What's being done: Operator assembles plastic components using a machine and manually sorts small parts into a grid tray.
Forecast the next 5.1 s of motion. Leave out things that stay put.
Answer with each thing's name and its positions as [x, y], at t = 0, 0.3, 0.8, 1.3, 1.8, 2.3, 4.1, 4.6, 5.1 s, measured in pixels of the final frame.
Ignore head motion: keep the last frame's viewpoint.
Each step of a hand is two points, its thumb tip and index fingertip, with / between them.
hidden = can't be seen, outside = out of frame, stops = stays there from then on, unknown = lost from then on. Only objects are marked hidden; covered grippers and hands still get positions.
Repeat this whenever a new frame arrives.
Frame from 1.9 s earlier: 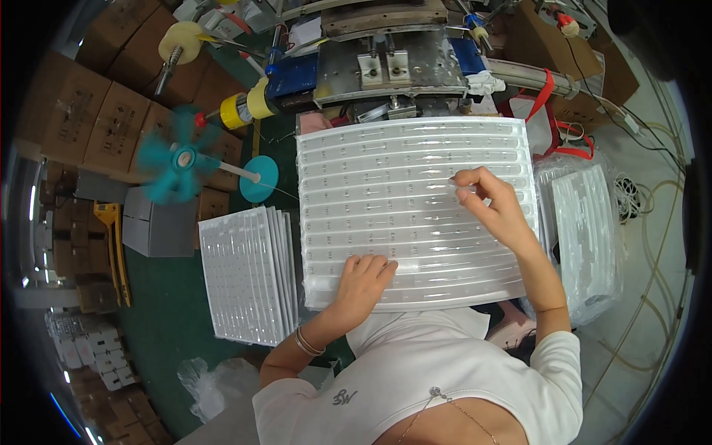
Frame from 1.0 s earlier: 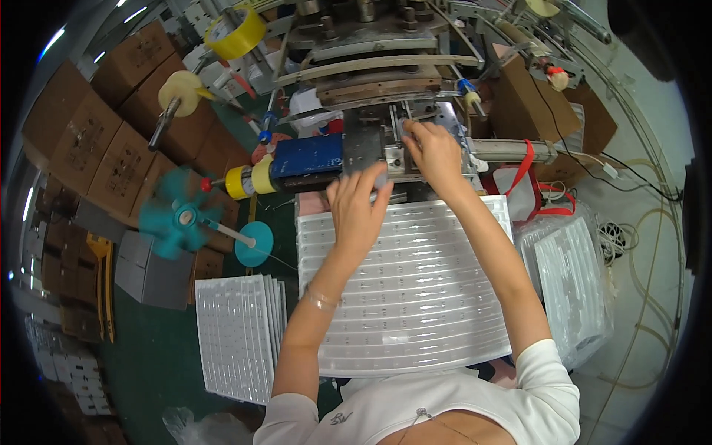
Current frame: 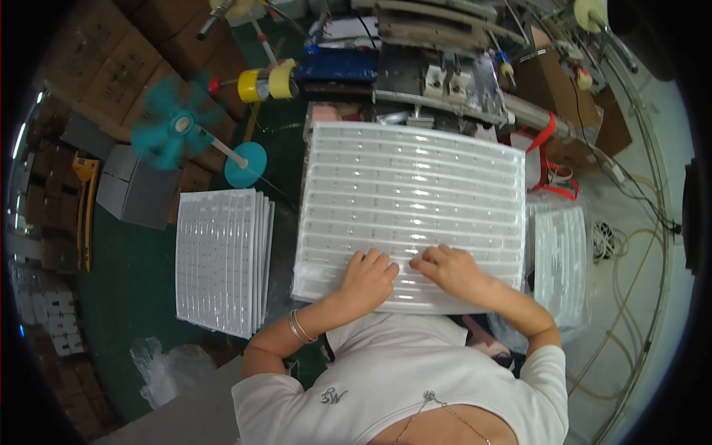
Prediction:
small clear plastic cap: [449, 61] [449, 61] [449, 61] [441, 77] [414, 232] [433, 267] hidden hidden hidden
small clear plastic cap: [415, 265] [458, 206] [503, 128] [449, 50] [453, 53] [453, 53] [390, 208] [412, 242] [420, 106]
small clear plastic cap: hidden hidden hidden hidden hidden [479, 224] [484, 60] stops
small clear plastic cap: hidden hidden hidden hidden hidden hidden [453, 268] [459, 274] [513, 153]
left hand: [385, 282]/[394, 271] [386, 267]/[396, 256] [431, 102]/[422, 81] [425, 103]/[421, 84] [400, 247]/[397, 233] [416, 271]/[420, 257] [367, 204]/[377, 201] [395, 247]/[406, 236] [409, 127]/[408, 110]
right hand: [428, 273]/[416, 264] [448, 219]/[445, 203] [497, 140]/[495, 125] [447, 65]/[451, 55] [466, 170]/[467, 148] [455, 247]/[453, 236] [511, 185]/[509, 172] [461, 271]/[455, 262] [499, 162]/[496, 155]

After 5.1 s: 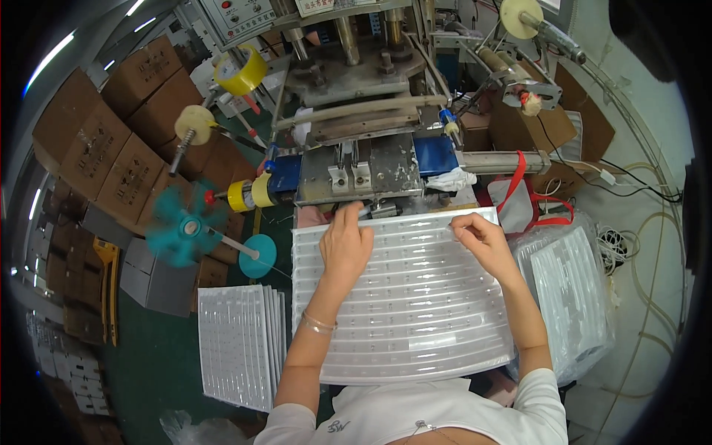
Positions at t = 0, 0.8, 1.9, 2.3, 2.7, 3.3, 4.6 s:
small clear plastic cap: [347, 148] [393, 295] [440, 336] hidden hidden hidden hidden
small clear plastic cap: [459, 230] [392, 144] [360, 149] [360, 149] [395, 162] [367, 296] hidden
small clear plastic cap: hidden hidden [480, 259] [474, 231] [411, 154] [386, 139] [358, 142]
small clear plastic cap: hidden hidden hidden [459, 337] [459, 337] [459, 337] [435, 192]
left hand: [365, 226]/[362, 211] [401, 300]/[397, 283] [434, 351]/[446, 337] [395, 211]/[387, 185] [399, 174]/[393, 155] [371, 303]/[368, 291] [379, 163]/[365, 150]
right hand: [458, 236]/[455, 228] [396, 157]/[405, 133] [473, 264]/[479, 255] [475, 241]/[467, 222] [411, 164]/[416, 151] [459, 203]/[466, 185] [435, 203]/[435, 187]

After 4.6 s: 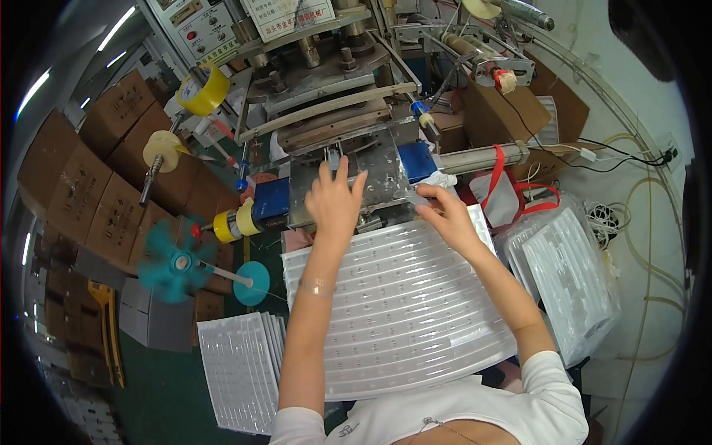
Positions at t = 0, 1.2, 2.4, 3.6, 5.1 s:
small clear plastic cap: [334, 160] [462, 334] hidden hidden hidden
small clear plastic cap: [416, 199] [359, 153] [363, 301] hidden hidden
small clear plastic cap: hidden [490, 322] [502, 249] [367, 157] hidden
left hand: [357, 178]/[341, 167] [456, 345]/[464, 338] [369, 298]/[368, 286] [377, 276]/[370, 261] [353, 351]/[348, 337]
right hand: [418, 210]/[416, 195] [498, 331]/[493, 329] [508, 246]/[509, 239] [374, 168]/[380, 149] [492, 273]/[492, 253]

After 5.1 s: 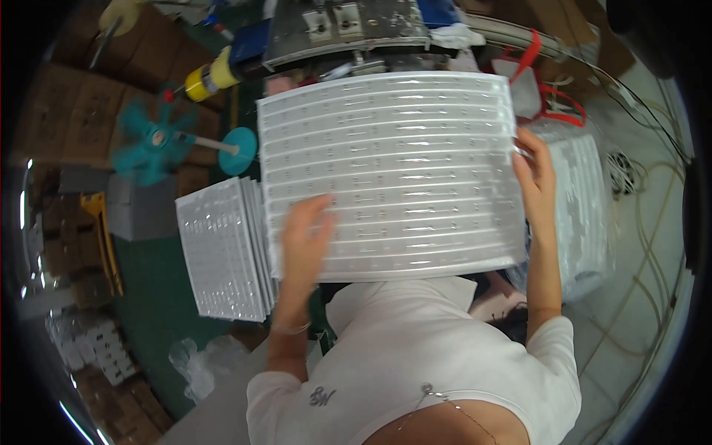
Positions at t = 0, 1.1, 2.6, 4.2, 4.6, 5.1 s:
small clear plastic cap: hidden outside outside [247, 147] hidden hidden
small clear plastic cap: hidden [338, 242] outside outside outside [279, 95]
small clear plastic cap: hidden hidden hidden [378, 127] [457, 28] outside
left hand: [335, 222]/[331, 203] [297, 278]/[287, 265] outside [264, 146]/[256, 124] outside [297, 109]/[285, 80]
right hand: [520, 158]/[524, 134] [359, 245]/[345, 236] [432, 6]/outside [371, 151]/[374, 130] [465, 48]/[458, 39] outside

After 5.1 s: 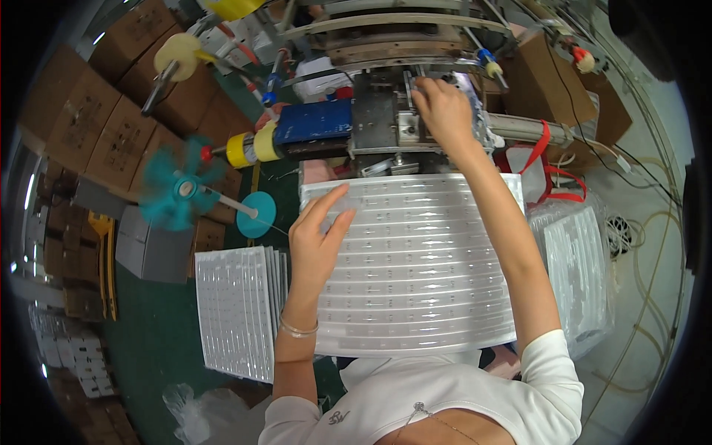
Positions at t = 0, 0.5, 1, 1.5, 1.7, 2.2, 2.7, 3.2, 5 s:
small clear plastic cap: [343, 205] [299, 308] [318, 330] hidden hidden hidden hidden hidden hidden
small clear plastic cap: [413, 85] [407, 103] [407, 103] [407, 103] [407, 103] [421, 95] [274, 255] [281, 299] hidden
small clear plastic cap: hidden hidden [346, 329] [430, 248] [461, 206] [442, 96] [417, 93] [417, 93] [337, 279]
small clear plastic cap: hidden hidden hidden hidden hidden hidden [356, 333] [358, 333] [416, 95]
left hand: [349, 213]/[341, 186] [310, 311]/[297, 295] [324, 339]/[321, 327] [339, 340]/[349, 324] [352, 310]/[353, 285] [424, 115]/[417, 94] [279, 253]/[273, 243] [268, 290]/[274, 277] [347, 284]/[339, 262]
right hand: [413, 98]/[419, 88] [439, 199]/[441, 179] [367, 334]/[349, 330] [427, 258]/[427, 242] [463, 218]/[458, 202] [439, 108]/[444, 94] [442, 198]/[443, 173] [388, 335]/[375, 331] [417, 108]/[418, 91]

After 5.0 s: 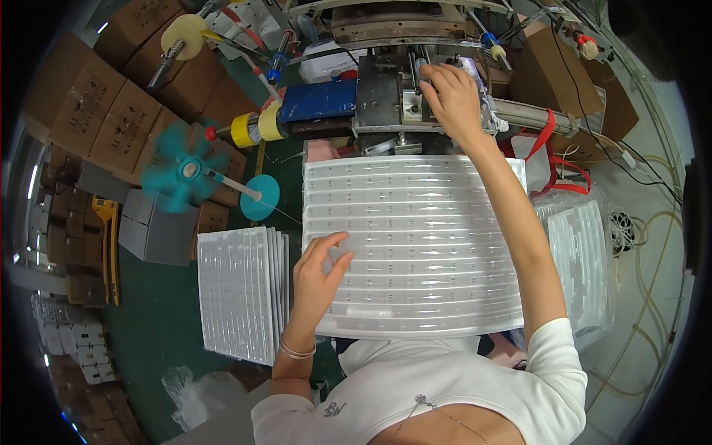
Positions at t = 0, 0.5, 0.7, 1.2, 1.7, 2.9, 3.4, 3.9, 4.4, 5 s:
small clear plastic cap: [338, 251] [367, 307] hidden hidden hidden hidden hidden hidden hidden hidden
small clear plastic cap: [422, 70] [408, 102] [408, 102] [408, 102] [408, 102] [320, 286] [361, 283] [364, 255] hidden hidden
small clear plastic cap: hidden hidden [390, 311] [472, 224] [478, 129] [422, 74] [422, 74] [422, 74] [422, 74] [356, 194]
small clear plastic cap: hidden hidden hidden hidden [398, 312] [398, 312] [397, 309] [443, 235] [482, 142] [419, 68]
left hand: [349, 258]/[341, 235] [361, 318]/[371, 303] [359, 323]/[370, 308] [374, 321]/[386, 305] [410, 106]/[399, 81] [305, 269]/[321, 255] [339, 270]/[346, 256] [361, 250]/[371, 239] [408, 109]/[389, 88] [363, 206]/[357, 185]
right hand: [423, 86]/[424, 70] [407, 297]/[391, 288] [413, 313]/[398, 309] [473, 228]/[472, 215] [477, 145]/[477, 126] [427, 315]/[410, 308] [423, 318]/[412, 311] [445, 249]/[438, 236] [485, 158]/[486, 137] [416, 79]/[421, 64]

